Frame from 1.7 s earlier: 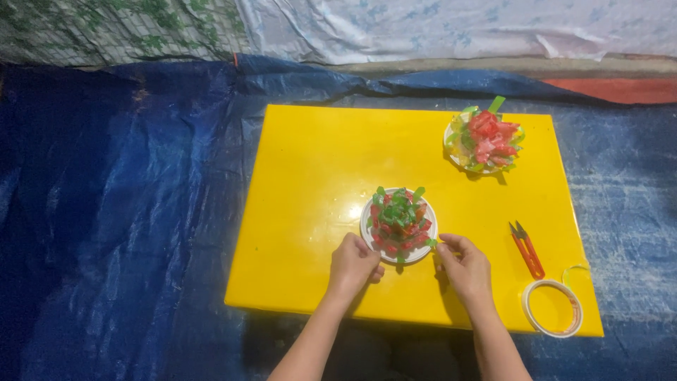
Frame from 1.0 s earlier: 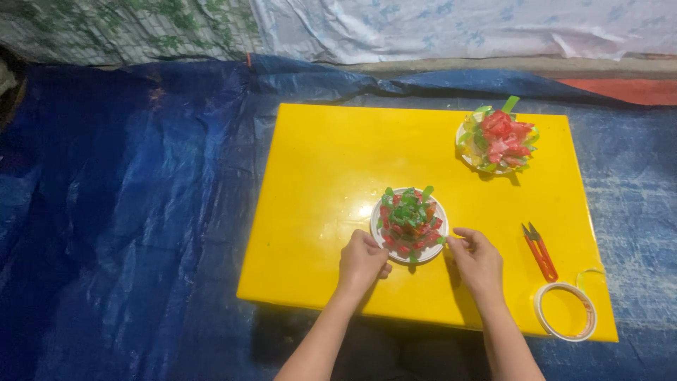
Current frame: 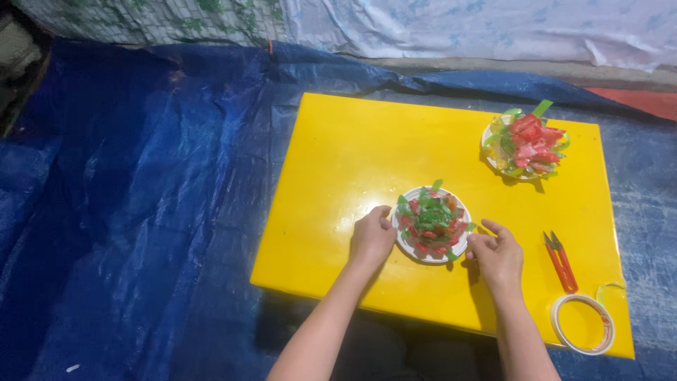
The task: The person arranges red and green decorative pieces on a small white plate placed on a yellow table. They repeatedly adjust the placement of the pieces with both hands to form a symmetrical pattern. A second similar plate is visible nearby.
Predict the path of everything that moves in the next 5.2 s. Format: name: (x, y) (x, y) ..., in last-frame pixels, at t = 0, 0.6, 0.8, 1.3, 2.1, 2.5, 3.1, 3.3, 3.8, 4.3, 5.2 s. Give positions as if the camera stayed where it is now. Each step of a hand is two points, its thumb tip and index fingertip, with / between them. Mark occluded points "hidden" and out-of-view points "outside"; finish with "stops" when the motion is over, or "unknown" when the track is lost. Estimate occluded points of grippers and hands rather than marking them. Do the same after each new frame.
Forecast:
white plate with red and green candy tower: (432, 224) (437, 219) (435, 221) (428, 222) (434, 231) (429, 221) (437, 207) (439, 205) (436, 204) (428, 204) (430, 201)
left hand: (395, 232)/(390, 212) (394, 220)/(393, 209) (398, 212)/(396, 210) (396, 213)/(398, 212) (388, 228)/(380, 211) (386, 246)/(374, 225) (386, 208)/(365, 188) (395, 182)/(381, 160) (389, 183)/(380, 165) (388, 217)/(385, 202) (401, 217)/(386, 199)
right hand: (473, 240)/(485, 223) (479, 244)/(488, 230) (479, 241)/(483, 233) (476, 239)/(479, 231) (469, 197)/(469, 188) (446, 192)/(439, 194) (464, 208)/(456, 207) (467, 233)/(466, 220) (463, 236)/(468, 224) (466, 239)/(472, 227) (462, 232)/(476, 221)

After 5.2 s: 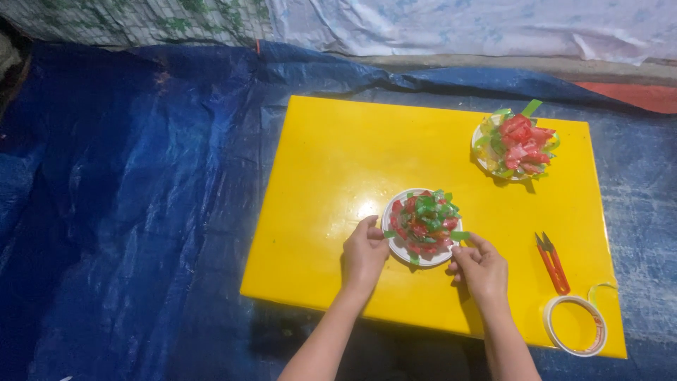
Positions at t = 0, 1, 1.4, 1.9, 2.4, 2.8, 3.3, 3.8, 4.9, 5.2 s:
white plate with red and green candy tower: (422, 226) (430, 221) (427, 223) (424, 224) (424, 233) (424, 233) (424, 233) (419, 245) (425, 231) (431, 237)
left hand: (392, 240)/(377, 220) (386, 226)/(378, 207) (385, 234)/(383, 220) (380, 245)/(372, 232) (386, 241)/(373, 232) (380, 239)/(369, 229) (373, 232)/(370, 218) (381, 216)/(390, 212) (381, 200)/(387, 189) (395, 209)/(403, 201)
right hand: (457, 250)/(470, 236) (460, 243)/(469, 233) (457, 225)/(458, 212) (468, 250)/(465, 240) (463, 241)/(460, 236) (463, 228)/(460, 224) (447, 202)/(442, 193) (445, 245)/(444, 232) (446, 211)/(444, 206) (438, 212)/(434, 207)

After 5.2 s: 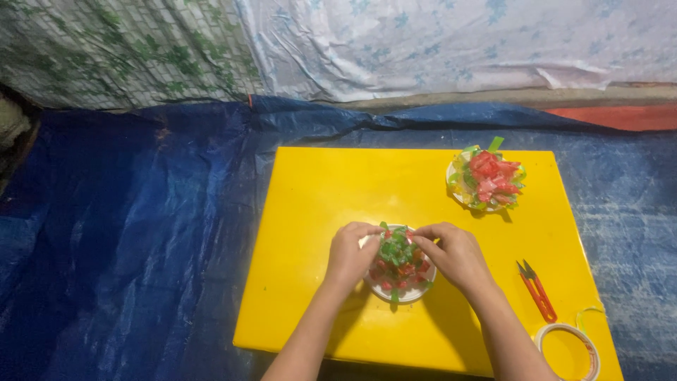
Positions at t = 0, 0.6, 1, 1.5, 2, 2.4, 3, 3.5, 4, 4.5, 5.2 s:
white plate with red and green candy tower: (399, 264) (397, 263) (395, 263) (395, 260) (398, 263) (396, 259) (399, 267) (397, 259) (396, 243) stops
left hand: (376, 240)/(384, 232) (381, 246)/(382, 240) (386, 247)/(389, 243) (388, 242)/(388, 238) (376, 225)/(377, 221) (378, 229)/(383, 227) (372, 239)/(375, 239) (366, 242)/(370, 238) (356, 260)/(350, 242) (380, 278)/(374, 267) (369, 260)/(353, 245)
right hand: (416, 240)/(413, 235) (407, 240)/(411, 238) (404, 242)/(409, 243) (406, 231)/(411, 239) (410, 220)/(411, 215) (404, 216)/(403, 217) (378, 227)/(377, 226) (406, 202)/(403, 201) (439, 247)/(439, 244) (429, 242)/(432, 235) (422, 266)/(432, 248)

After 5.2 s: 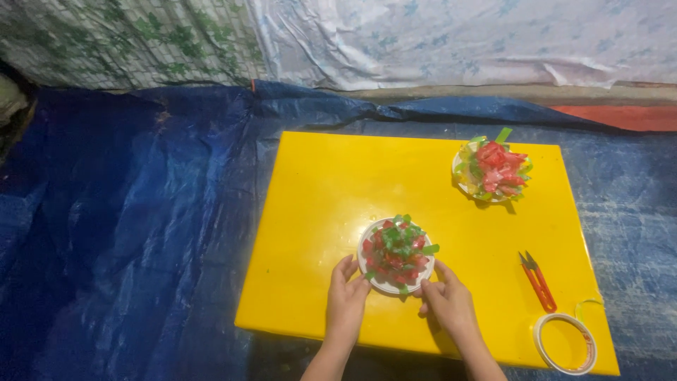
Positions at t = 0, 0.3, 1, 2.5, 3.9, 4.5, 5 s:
white plate with red and green candy tower: (397, 255) (396, 255) (390, 254) (386, 247) (381, 243) (380, 241) (373, 241)
left hand: (371, 275)/(354, 257) (366, 280)/(358, 261) (370, 275)/(348, 260) (344, 244)/(329, 233) stops
right hand: (425, 281)/(435, 261) (429, 282)/(443, 263) (429, 232)/(428, 233) (413, 226)/(418, 237) (411, 225)/(408, 226) (408, 224)/(407, 228) (415, 219)/(412, 219)

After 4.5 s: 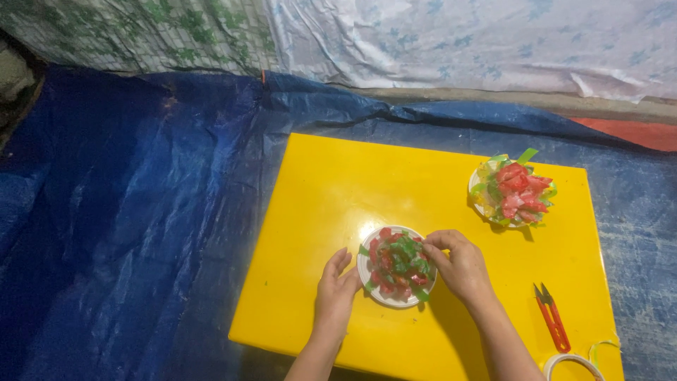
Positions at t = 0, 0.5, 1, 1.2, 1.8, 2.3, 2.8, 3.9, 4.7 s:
white plate with red and green candy tower: (397, 267) (391, 268) (393, 264) (396, 261) (398, 261) (399, 271) (399, 276) (403, 283) (415, 288)
left hand: (360, 267)/(346, 250) (356, 269)/(345, 252) (370, 271)/(365, 252) (376, 272)/(376, 255) (396, 280)/(395, 273) (407, 288)/(399, 278) (361, 273)/(354, 254) (368, 304)/(356, 271) (406, 279)/(407, 265)
right hand: (426, 247)/(424, 250) (434, 243)/(431, 240) (453, 284)/(448, 277) (450, 284)/(446, 276) (437, 278)/(436, 270) (430, 272)/(430, 260) (461, 293)/(461, 283) (450, 271)/(450, 260) (436, 264)/(441, 266)

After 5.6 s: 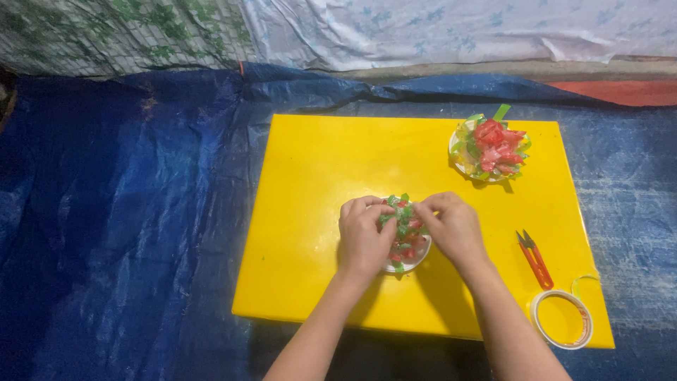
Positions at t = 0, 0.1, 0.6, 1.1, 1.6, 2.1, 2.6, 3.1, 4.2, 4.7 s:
white plate with red and green candy tower: (396, 235) (395, 234) (396, 234) (392, 237) (393, 248) (389, 251) (395, 244) (398, 234) stops
left hand: (394, 221)/(392, 216) (386, 215)/(387, 206) (387, 213)/(390, 207) (386, 214)/(388, 205) (395, 224)/(396, 217) (415, 249)/(410, 219) (415, 241)/(409, 225) (422, 238)/(409, 220) (422, 236)/(410, 219) (421, 239)/(406, 206)
right hand: (415, 206)/(419, 216) (428, 203)/(430, 208) (415, 212)/(414, 213) (413, 213)/(412, 218) (416, 225)/(414, 229) (428, 212)/(424, 215) (405, 206)/(403, 201) (406, 199)/(403, 206) (411, 197)/(409, 205) (423, 205)/(423, 199)

